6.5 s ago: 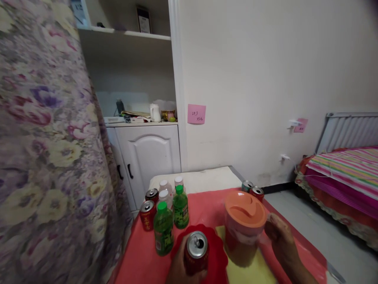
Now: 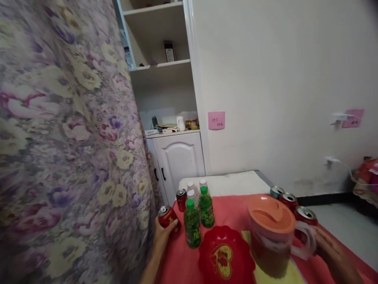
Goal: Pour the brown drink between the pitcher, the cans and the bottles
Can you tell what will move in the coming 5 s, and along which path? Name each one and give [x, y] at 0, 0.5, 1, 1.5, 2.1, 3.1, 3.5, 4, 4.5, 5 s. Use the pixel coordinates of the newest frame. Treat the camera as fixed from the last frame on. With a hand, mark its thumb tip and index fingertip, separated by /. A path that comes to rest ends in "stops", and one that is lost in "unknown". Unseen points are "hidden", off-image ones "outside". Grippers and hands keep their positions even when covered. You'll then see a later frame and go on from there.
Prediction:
clear pitcher with orange lid: [272, 237] [272, 237] [272, 237] [271, 233] [268, 234] [266, 257] [262, 261] [263, 261] stops
red drink can: [169, 220] [173, 242] [210, 247] [216, 249] [220, 247] [217, 252] stops
left hand: [176, 219]/[166, 215] [175, 239]/[169, 225] [211, 254]/[200, 226] [225, 263]/[214, 232] [227, 263]/[218, 229] [225, 276]/[219, 233] [225, 281]/[220, 235] [228, 280]/[219, 235] unknown
right hand: [310, 233]/[302, 228] [311, 229]/[304, 230] [311, 231]/[303, 226] [308, 228]/[297, 230] [294, 220]/[291, 229] [279, 224]/[298, 243] [267, 229]/[289, 245] [263, 226]/[288, 237] [261, 223]/[286, 232] [258, 222]/[282, 231]

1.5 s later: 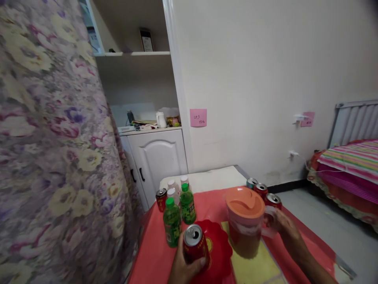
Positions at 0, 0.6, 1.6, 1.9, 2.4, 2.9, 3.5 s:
clear pitcher with orange lid: [246, 222] [243, 223] [240, 244] [236, 249] [237, 249] stops
left hand: [203, 258]/[194, 230] [205, 258]/[198, 226] [202, 272]/[199, 230] [203, 276]/[199, 232] [206, 275]/[198, 232] unknown
right hand: [274, 213]/[266, 216] [264, 207]/[262, 216] [250, 212]/[266, 227] [240, 219]/[259, 230] [237, 216]/[258, 223] [236, 214]/[256, 219] [233, 213]/[253, 219]

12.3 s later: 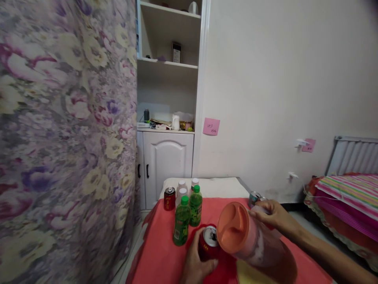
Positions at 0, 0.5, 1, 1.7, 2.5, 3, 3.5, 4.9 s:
clear pitcher with orange lid: [255, 243] [253, 244] [251, 242] [253, 227] stops
red drink can: [209, 244] [208, 243] [208, 243] [208, 241] [214, 247] [214, 246] [216, 248] [297, 238]
right hand: [248, 210]/[265, 219] [250, 211]/[266, 219] [259, 209]/[272, 223] [276, 213]/[280, 226] [273, 219]/[274, 226] [284, 241]/[286, 229] [220, 281]/[221, 239] [291, 241]/[299, 231]

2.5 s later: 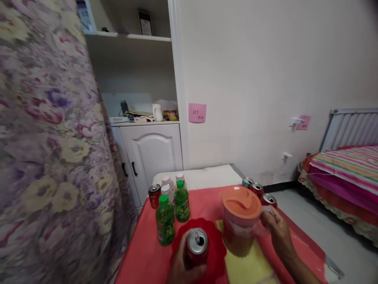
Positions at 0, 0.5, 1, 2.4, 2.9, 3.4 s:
red drink can: [197, 249] [196, 250] [198, 253] [288, 225] [281, 221] [282, 221]
right hand: [262, 211]/[263, 218] [273, 236]/[276, 221] outside/[205, 240] [282, 229]/[291, 217] [276, 227]/[283, 214] [276, 230]/[284, 216]

